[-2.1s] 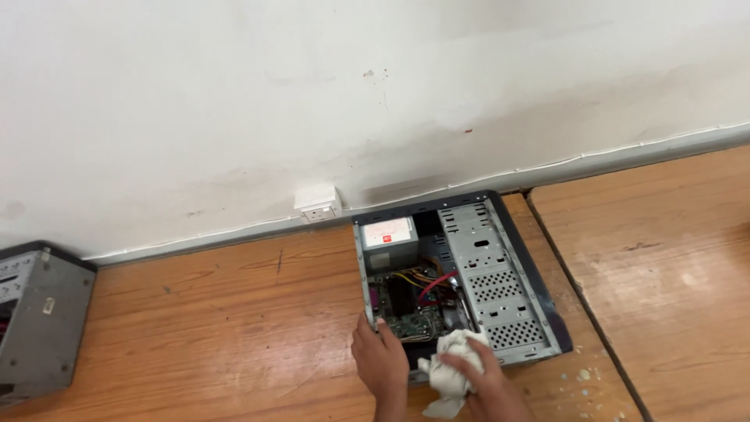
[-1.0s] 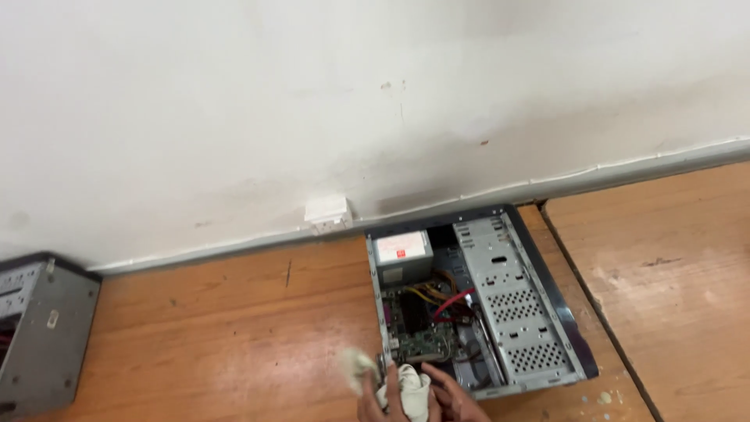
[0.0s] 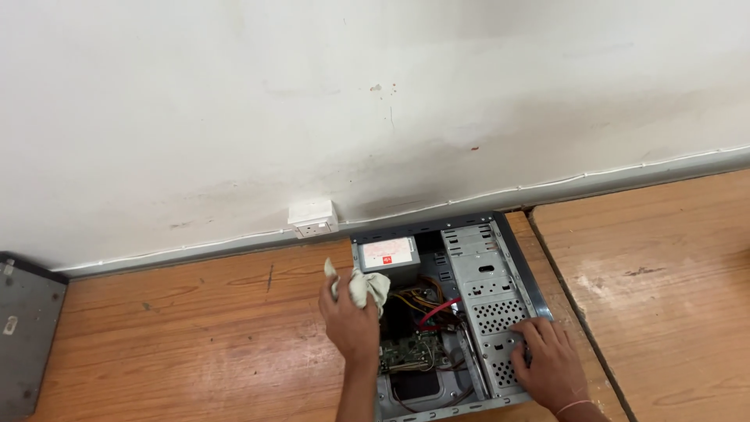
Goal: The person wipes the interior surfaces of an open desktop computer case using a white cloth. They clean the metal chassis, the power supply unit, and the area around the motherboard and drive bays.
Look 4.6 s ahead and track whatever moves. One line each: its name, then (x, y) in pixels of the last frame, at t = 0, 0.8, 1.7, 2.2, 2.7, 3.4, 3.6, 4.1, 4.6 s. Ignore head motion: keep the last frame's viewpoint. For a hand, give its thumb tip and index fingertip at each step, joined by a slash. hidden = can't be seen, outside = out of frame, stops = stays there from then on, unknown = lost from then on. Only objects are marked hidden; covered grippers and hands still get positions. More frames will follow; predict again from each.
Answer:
white cloth: (364, 287) (350, 268) (409, 243) (377, 231) (417, 239) (476, 233) (508, 256) (481, 252) (478, 230)
left hand: (367, 293)/(348, 278) (352, 276)/(332, 265) (417, 267)/(403, 239) (387, 252)/(376, 225) (418, 256)/(421, 236) (487, 266)/(488, 236) (530, 300)/(519, 242) (479, 269)/(449, 239) (388, 313)/(342, 279)
right hand: (519, 346)/(516, 331) (524, 347)/(516, 328) (524, 346)/(516, 327) (526, 344)/(518, 327) (527, 345)/(517, 327) (526, 346)/(520, 333) (515, 345)/(522, 320) (486, 278)/(471, 246) (485, 258)/(480, 231)

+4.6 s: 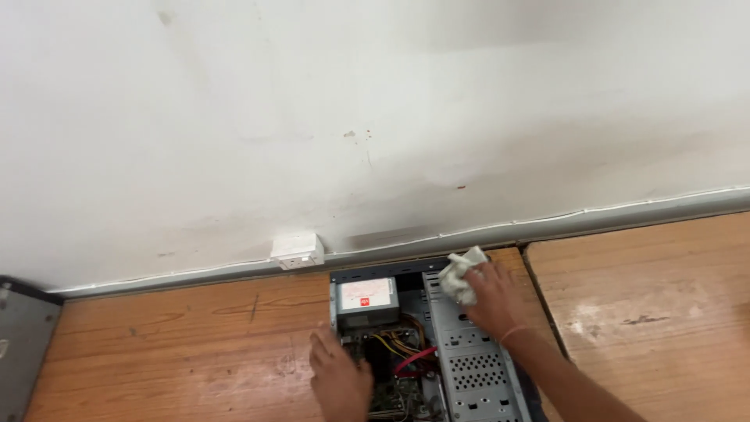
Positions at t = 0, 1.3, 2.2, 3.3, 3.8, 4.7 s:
white cloth: (462, 274) (461, 257) (477, 332) (449, 278) (496, 378) outside
left hand: (360, 359)/(313, 320) (345, 368)/(330, 350) (344, 365)/(330, 348) outside/(330, 389) (347, 417)/(332, 392) (350, 407)/(333, 394)
right hand: (468, 306)/(464, 277) (454, 281)/(456, 254) (475, 365)/(465, 335) (466, 299)/(435, 290) (503, 409)/(492, 380) outside

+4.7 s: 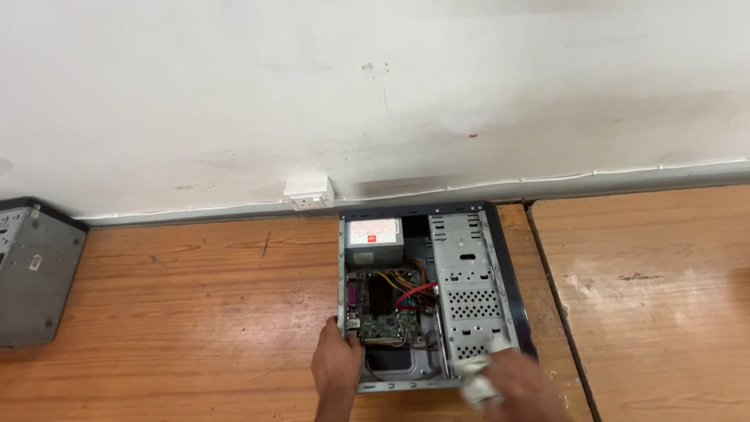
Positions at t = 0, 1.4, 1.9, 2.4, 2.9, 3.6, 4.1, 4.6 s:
white cloth: (483, 373) (364, 347) (339, 324) (348, 235) (391, 224) (365, 224) (399, 231) (391, 205)
left hand: (351, 333)/(336, 322) (378, 377)/(359, 324) (351, 336)/(331, 301) (355, 234)/(338, 217) (404, 248)/(383, 207) (366, 244)/(352, 214) (398, 254)/(393, 224) (398, 224)/(375, 199)
right hand: (484, 390)/(480, 372) (375, 343)/(360, 343) (453, 328)/(459, 302) (488, 337)/(488, 315) (492, 335)/(487, 315) stops

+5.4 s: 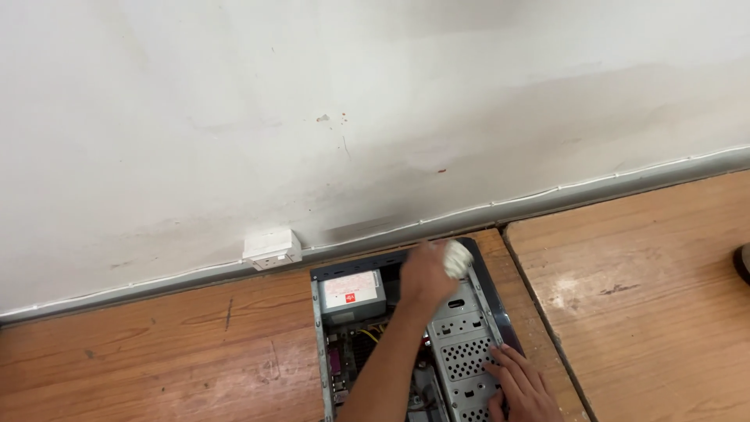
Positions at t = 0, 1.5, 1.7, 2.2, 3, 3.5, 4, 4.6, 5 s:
white cloth: (455, 259) (474, 358) (454, 330) (476, 362) (479, 371) (473, 409) (515, 404) (494, 324) (472, 270)
left hand: (454, 279)/(447, 243) (482, 382)/(443, 327) (459, 413)/(426, 357) outside outside/(425, 408) outside outside outside outside
right hand: (501, 391)/(488, 365) (479, 392)/(467, 343) (471, 346)/(452, 304) (464, 396)/(462, 356) (467, 400)/(462, 359) outside/(466, 391) outside/(504, 388) (486, 348)/(492, 306) (464, 288)/(475, 255)

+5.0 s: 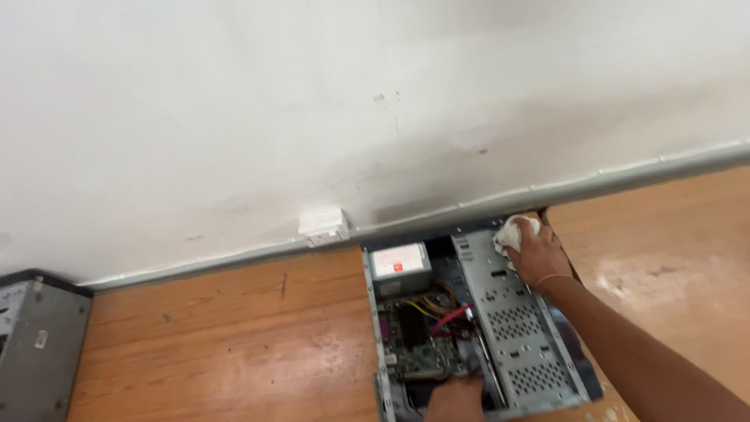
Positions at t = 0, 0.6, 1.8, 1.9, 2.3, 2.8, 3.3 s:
white cloth: (514, 234) (431, 244) (386, 266) (402, 245) (493, 226) (500, 243) (498, 259)
left hand: (480, 395)/(476, 391) (501, 401)/(491, 400) (487, 399)/(477, 398) (485, 398)/(478, 395) (477, 397)/(470, 393) (489, 416)/(467, 403) (490, 419)/(472, 395)
right hand: (507, 252)/(517, 221) (420, 263)/(427, 234) (404, 280)/(375, 268) (416, 260)/(392, 246) (493, 245)/(483, 219) (513, 261)/(489, 238) (502, 285)/(490, 253)

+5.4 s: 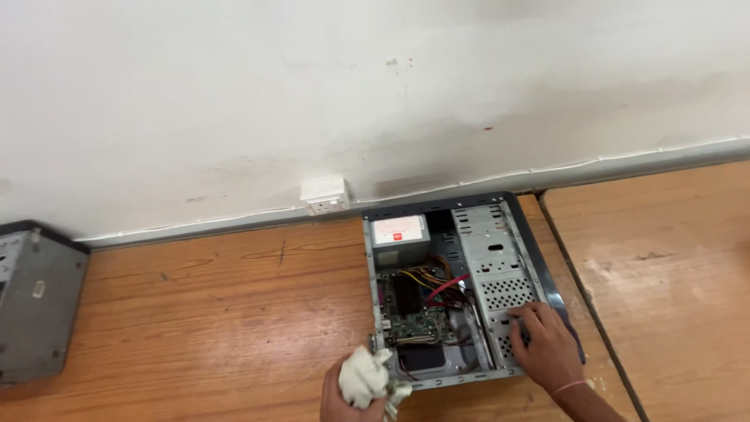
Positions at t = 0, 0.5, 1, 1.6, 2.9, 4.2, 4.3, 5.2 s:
white cloth: hidden (391, 291) (371, 289) (384, 290) (408, 218) (421, 206) (449, 201) (532, 237)
right hand: (516, 325)/(515, 315) (521, 327)/(520, 321) (522, 325)/(521, 319) (519, 334)/(517, 318) (511, 341)/(510, 324) (512, 328)/(515, 319) stops

